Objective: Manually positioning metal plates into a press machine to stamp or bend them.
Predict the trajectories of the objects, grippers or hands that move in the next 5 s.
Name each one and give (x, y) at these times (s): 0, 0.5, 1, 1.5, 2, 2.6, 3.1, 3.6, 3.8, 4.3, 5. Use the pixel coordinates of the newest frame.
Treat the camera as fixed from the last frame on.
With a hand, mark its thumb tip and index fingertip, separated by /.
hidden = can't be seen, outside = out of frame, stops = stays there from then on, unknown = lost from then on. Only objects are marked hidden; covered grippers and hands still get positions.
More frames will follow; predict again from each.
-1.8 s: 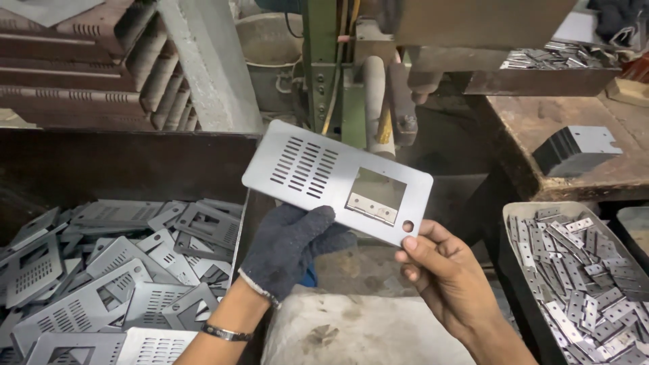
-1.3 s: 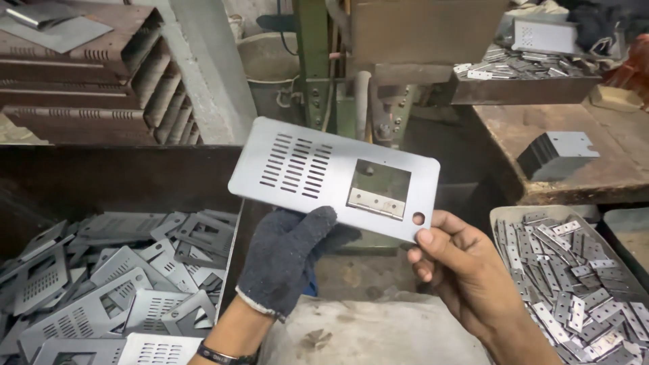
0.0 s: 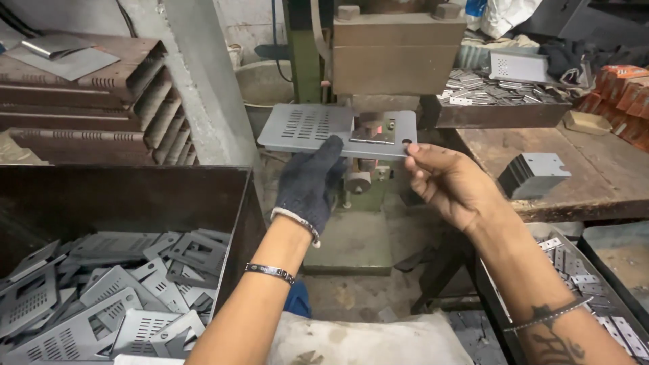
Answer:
vented metal plate with hinge: (340, 131) (340, 135) (351, 135) (353, 138) (328, 134) (297, 145) (326, 224) (352, 294) (358, 230) (372, 226) (377, 231)
small square metal cover: (545, 165) (545, 165) (545, 165) (545, 165) (545, 165) (545, 165) (551, 169) (429, 196) (368, 248) (368, 252) (371, 259)
left hand: (335, 140)/(341, 135) (314, 143)/(320, 139) (310, 143)/(313, 142) (310, 145)/(313, 144) (282, 143)/(291, 142) (291, 174)/(287, 156) unknown
right hand: (418, 149)/(414, 149) (417, 152)/(414, 154) (432, 150)/(429, 151) (439, 152)/(437, 155) (411, 152)/(406, 157) (530, 171)/(556, 168) (537, 180)/(578, 177) (436, 229)/(459, 184) (376, 278)/(391, 225) (385, 262)/(412, 222) (398, 244)/(398, 236)

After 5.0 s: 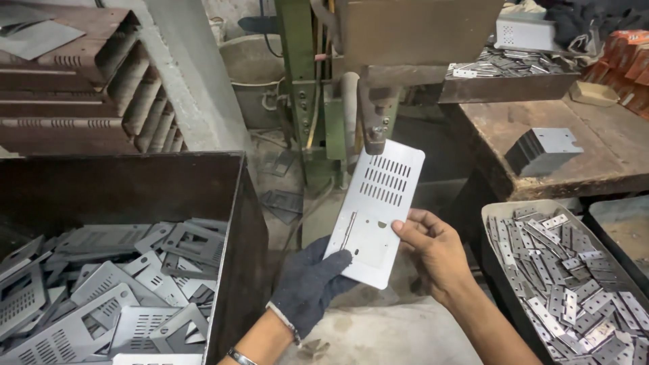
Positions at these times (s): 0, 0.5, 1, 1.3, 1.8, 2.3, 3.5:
vented metal plate with hinge: (375, 211) (378, 213) (438, 166) (383, 125) (382, 127) (383, 130) (388, 128)
small square metal cover: (371, 241) (374, 244) (443, 200) (400, 138) (409, 128) (402, 120) (410, 108)
left hand: (346, 254)/(355, 240) (348, 254)/(356, 241) (400, 217)/(410, 198) (363, 156)/(366, 145) (369, 154)/(369, 139) (372, 162)/(366, 141) (378, 149)/(364, 130)
right hand: (397, 224)/(397, 215) (400, 226)/(401, 216) (467, 180)/(465, 171) (420, 117)/(417, 111) (415, 111)/(413, 107) (419, 102)/(412, 99) (420, 88)/(407, 87)

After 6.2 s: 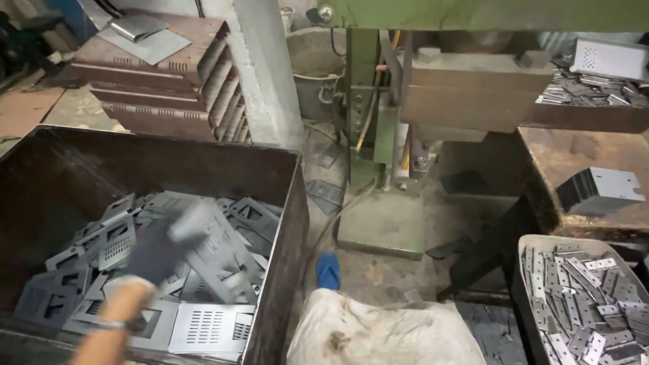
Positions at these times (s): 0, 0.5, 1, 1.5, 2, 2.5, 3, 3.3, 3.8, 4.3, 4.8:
vented metal plate with window: (215, 253) (365, 180) (375, 188) (382, 220) (405, 240) (400, 236) (413, 230) (422, 236) (409, 228) (415, 220) (412, 220)
small metal hinge: hidden hidden hidden outside outside (439, 258) (448, 253) (436, 270) (428, 261) (437, 249) (437, 249)
left hand: (206, 237)/(188, 216) (333, 159)/(332, 144) (370, 210)/(367, 193) (386, 254)/(384, 227) (408, 279)/(410, 249) (409, 280)/(415, 258) (419, 276)/(420, 252) (420, 279)/(425, 258) (412, 263)/(414, 239) (410, 251)/(413, 227) (402, 242)/(404, 223)

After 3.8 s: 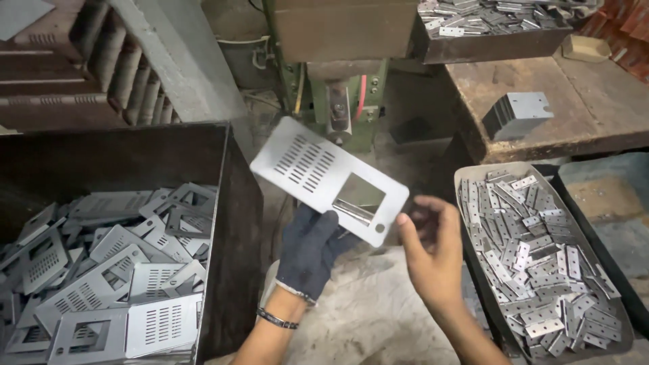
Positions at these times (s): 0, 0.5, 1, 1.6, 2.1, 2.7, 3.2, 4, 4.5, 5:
vented metal plate with window: (330, 181) (332, 172) (329, 172) (328, 164) (315, 151) (306, 89) (325, 78) (336, 81) (338, 88) (314, 74)
small metal hinge: (353, 211) (358, 197) (358, 197) (361, 189) (352, 174) (336, 108) (354, 91) (366, 93) (365, 101) hidden
left hand: (336, 216)/(337, 191) (330, 204)/(332, 180) (320, 197)/(323, 177) (323, 196)/(327, 177) (309, 184)/(314, 166) (298, 111)/(302, 103) (314, 90)/(313, 87) (304, 93)/(305, 84) (300, 87)/(306, 91) (283, 71)/(285, 75)
right hand: (389, 225)/(401, 206) (396, 222)/(390, 213) (395, 222)/(391, 214) (403, 214)/(399, 205) (398, 199)/(396, 190) (385, 125)/(383, 123) (394, 106)/(395, 107) (401, 109)/(404, 113) (408, 118)/(405, 119) (382, 108)/(379, 110)

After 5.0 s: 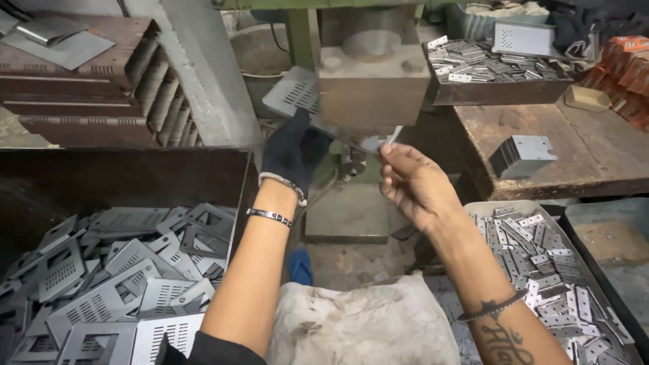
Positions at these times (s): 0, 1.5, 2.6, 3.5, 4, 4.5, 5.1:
vented metal plate with window: (330, 117) (375, 236) (380, 212) (373, 237) (366, 235) stops
small metal hinge: hidden (353, 262) (367, 233) (354, 262) (347, 261) stops
small square metal cover: (533, 148) (532, 143) (388, 240) (372, 267) (364, 266) stops
left hand: (301, 113)/(303, 116) (353, 248)/(372, 239) (366, 251)/(374, 226) (359, 280)/(366, 261) (351, 282)/(359, 267) stops
right hand: (391, 148)/(388, 150) (523, 157)/(571, 140) (400, 261)/(410, 217) (386, 247)/(388, 233) (379, 248)/(384, 234) stops

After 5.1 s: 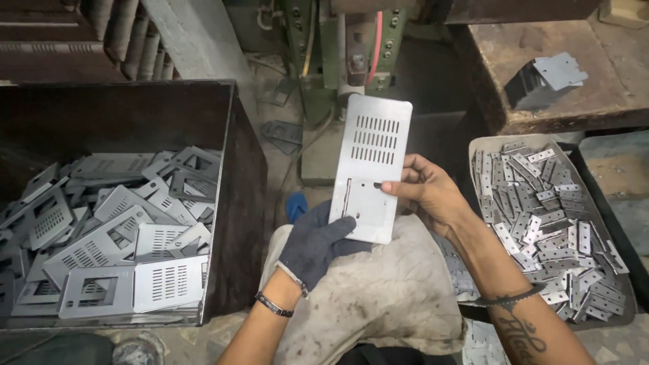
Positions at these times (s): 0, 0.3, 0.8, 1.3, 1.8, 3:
vented metal plate with window: (371, 168) (373, 168) (381, 164) (440, 84) (369, 59) (371, 67)
small metal hinge: (347, 198) (349, 197) (357, 192) (407, 113) (342, 63) (345, 63)
small square metal cover: (368, 203) (370, 202) (379, 198) (437, 121) (373, 68) (376, 63)
left hand: (350, 219)/(360, 203) (352, 220)/(361, 203) (363, 214)/(370, 196) (413, 146)/(422, 123) (351, 84)/(361, 81) (362, 99)/(327, 61)
right hand: (384, 186)/(390, 167) (386, 186)/(391, 166) (400, 180)/(405, 162) (460, 99)/(451, 63) (390, 36)/(376, 19) (396, 13)/(400, 14)

